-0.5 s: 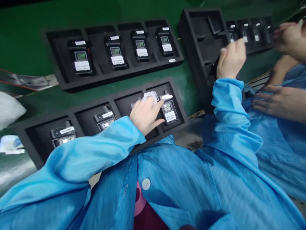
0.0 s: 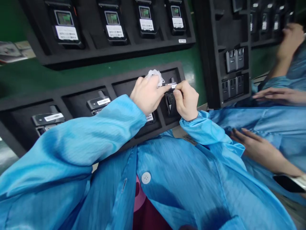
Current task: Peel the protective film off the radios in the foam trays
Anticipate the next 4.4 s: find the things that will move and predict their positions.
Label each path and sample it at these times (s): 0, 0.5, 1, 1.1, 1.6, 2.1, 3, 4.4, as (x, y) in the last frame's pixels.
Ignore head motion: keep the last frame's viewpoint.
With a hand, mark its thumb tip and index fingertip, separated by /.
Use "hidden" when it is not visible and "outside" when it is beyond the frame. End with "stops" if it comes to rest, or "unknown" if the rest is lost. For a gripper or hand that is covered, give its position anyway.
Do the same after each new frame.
crumpled white film bunch: (154, 77) (155, 77) (154, 75) (154, 75) (154, 74) (143, 59) (115, 98) (110, 88)
left hand: (166, 94)/(168, 85) (162, 91)/(165, 87) (162, 91)/(167, 81) (162, 91)/(167, 83) (160, 91)/(164, 89) (161, 86)/(168, 76) (136, 123)/(138, 95) (126, 104)/(129, 90)
right hand: (176, 91)/(173, 95) (168, 89)/(170, 92) (169, 90)/(171, 92) (169, 90)/(171, 93) (171, 94)/(173, 100) (208, 62)/(204, 61) (234, 53)/(233, 57) (126, 101)/(139, 101)

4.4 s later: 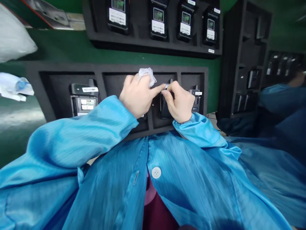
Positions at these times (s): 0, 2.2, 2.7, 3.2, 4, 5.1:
crumpled white film bunch: (147, 75) hidden hidden (95, 88) (105, 87) (102, 86)
black radio battery cover: hidden (258, 72) (257, 72) (273, 43) (129, 105) (130, 105)
right hand: (163, 89)/(168, 93) (256, 72)/(261, 72) (262, 63)/(263, 66) (270, 42)/(293, 18) (126, 105)/(122, 90) (125, 99)/(121, 89)

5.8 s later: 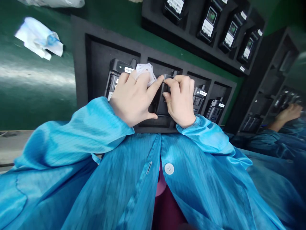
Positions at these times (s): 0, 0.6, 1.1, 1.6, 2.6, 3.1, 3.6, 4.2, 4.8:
crumpled white film bunch: (145, 72) (144, 71) (144, 71) (143, 73) hidden hidden (66, 78) (76, 77) (78, 77)
black handheld radio: (118, 76) (118, 76) (118, 76) (118, 76) (118, 76) (118, 76) (118, 76) (113, 91) (113, 92)
black radio battery cover: hidden hidden hidden hidden (250, 122) (267, 127) (227, 77) (106, 92) (112, 95)
right hand: (165, 92)/(162, 80) (167, 91)/(163, 78) (165, 94)/(161, 84) (167, 94)/(162, 84) (250, 124)/(252, 118) (257, 130)/(270, 128) (213, 72)/(238, 41) (109, 79)/(110, 69) (104, 85)/(113, 73)

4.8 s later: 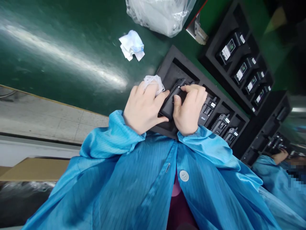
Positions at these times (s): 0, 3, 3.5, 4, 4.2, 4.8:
crumpled white film bunch: (153, 83) hidden hidden hidden hidden (161, 75)
black handheld radio: (173, 101) (178, 101) (177, 101) (176, 100) (175, 100) (174, 93)
black radio battery cover: (174, 103) (173, 104) (171, 104) (170, 103) (169, 103) (170, 94)
left hand: (166, 118)/(167, 90) (181, 99)/(166, 94) unknown
right hand: (176, 96)/(180, 88) (263, 140)/(250, 130) unknown

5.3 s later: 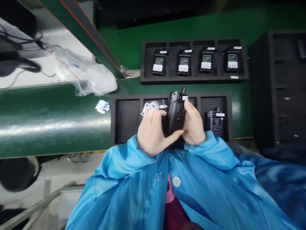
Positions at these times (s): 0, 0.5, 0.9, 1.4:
crumpled white film bunch: (151, 107) (158, 110) (160, 112) (111, 117)
black handheld radio: (177, 113) (182, 118) (181, 114) (140, 121)
black radio battery cover: (179, 116) (185, 121) (186, 118) (140, 124)
left hand: (181, 130)/(167, 115) (192, 138)/(172, 123) (191, 135)/(170, 129) (119, 124)/(119, 130)
right hand: (185, 100)/(175, 99) (190, 101)/(177, 100) (191, 100)/(176, 101) (136, 117)/(143, 111)

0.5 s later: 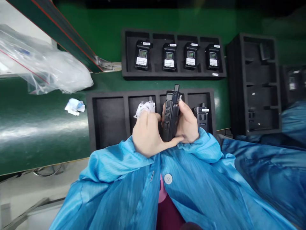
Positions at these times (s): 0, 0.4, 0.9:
crumpled white film bunch: (145, 109) (147, 112) (86, 121)
black handheld radio: (171, 116) (170, 113) (124, 122)
black radio battery cover: (175, 119) (175, 117) (125, 125)
left hand: (182, 136)/(161, 123) (181, 133)/(159, 129) (98, 128)/(100, 135)
right hand: (179, 99)/(165, 98) (179, 98)/(164, 98) (120, 119)/(128, 111)

